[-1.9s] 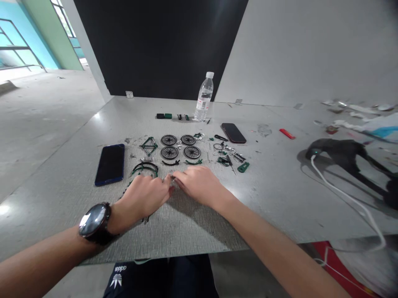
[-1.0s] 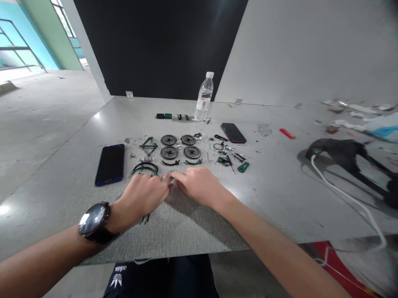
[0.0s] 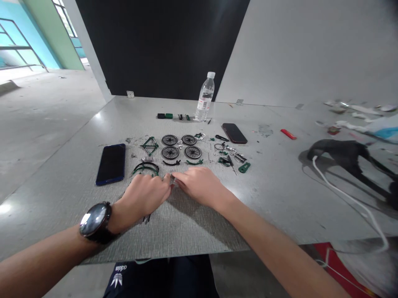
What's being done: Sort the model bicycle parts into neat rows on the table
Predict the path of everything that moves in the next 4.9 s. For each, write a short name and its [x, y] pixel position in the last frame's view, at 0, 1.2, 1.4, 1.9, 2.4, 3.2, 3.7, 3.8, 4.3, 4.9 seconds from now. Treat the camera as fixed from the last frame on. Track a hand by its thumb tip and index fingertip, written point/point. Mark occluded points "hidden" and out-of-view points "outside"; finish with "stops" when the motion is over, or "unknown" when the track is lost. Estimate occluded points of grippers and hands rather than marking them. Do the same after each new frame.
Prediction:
left hand: [167, 185]/[167, 174] [181, 205]/[180, 193] stops
right hand: [179, 180]/[180, 183] [228, 148]/[226, 151] [218, 149]/[213, 144] [239, 143]/[234, 139] [238, 150]/[235, 149] [238, 154]/[237, 155] [239, 153]/[238, 152] [241, 151]/[240, 151] [230, 145]/[229, 147] [234, 141]/[232, 144]

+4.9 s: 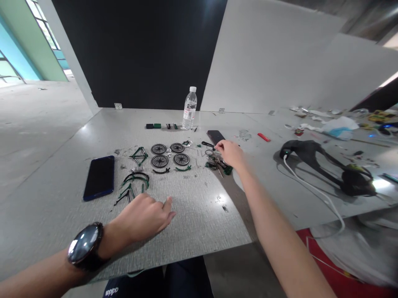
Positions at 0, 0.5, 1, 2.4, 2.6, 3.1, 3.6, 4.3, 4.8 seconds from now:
tiny metal screw: [215, 149] [166, 183] [170, 183] [164, 181] stops
left hand: [172, 213]/[171, 198] [172, 212]/[171, 198] [168, 205]/[168, 192] [162, 197]/[162, 181] [162, 198]/[162, 180] [161, 197]/[161, 180] stops
right hand: [217, 146]/[216, 149] [167, 180]/[169, 183] [175, 185]/[175, 187] [170, 185]/[169, 185] [170, 184]/[168, 184] [170, 185]/[168, 184] stops

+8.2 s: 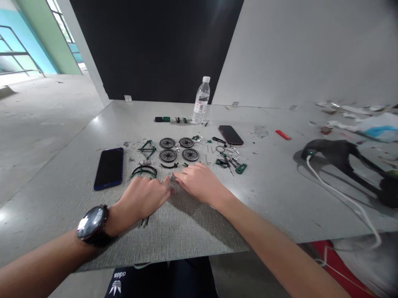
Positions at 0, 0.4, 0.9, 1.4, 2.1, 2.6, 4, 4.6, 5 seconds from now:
left hand: [168, 190]/[168, 176] [167, 190]/[168, 176] [168, 191]/[167, 177] [168, 191]/[168, 176] [168, 191]/[168, 176] [168, 191]/[168, 176] [169, 190]/[168, 176] [184, 223]/[169, 222] [187, 239]/[172, 240]
right hand: [179, 178]/[180, 180] [178, 178]/[179, 178] [179, 178]/[179, 179] [180, 178]/[178, 177] [180, 179]/[177, 178] [181, 179]/[178, 179] [179, 180]/[178, 179] [237, 149]/[237, 150] [236, 154]/[234, 153]

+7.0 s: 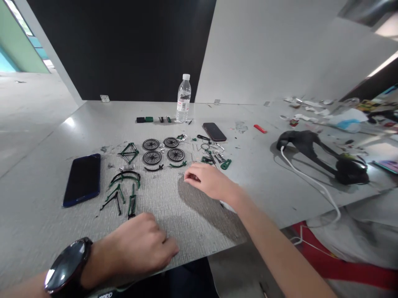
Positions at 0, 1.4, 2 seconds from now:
left hand: [170, 244]/[161, 252] [176, 205]/[175, 181] [180, 194]/[175, 180]

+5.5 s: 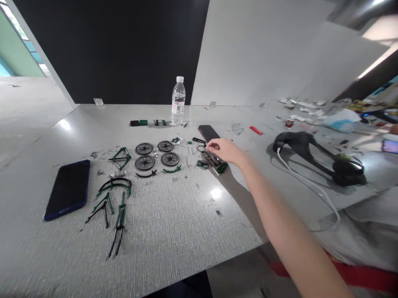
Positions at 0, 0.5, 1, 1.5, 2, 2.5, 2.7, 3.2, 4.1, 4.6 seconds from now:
right hand: [208, 148]/[207, 150] [216, 154]/[216, 154] [222, 150]/[218, 150] [219, 147]/[215, 148] [210, 145]/[207, 144] [209, 146]/[207, 147] [211, 144]/[208, 145] [214, 144]/[211, 146] [216, 151]/[216, 150] [218, 148]/[217, 149]

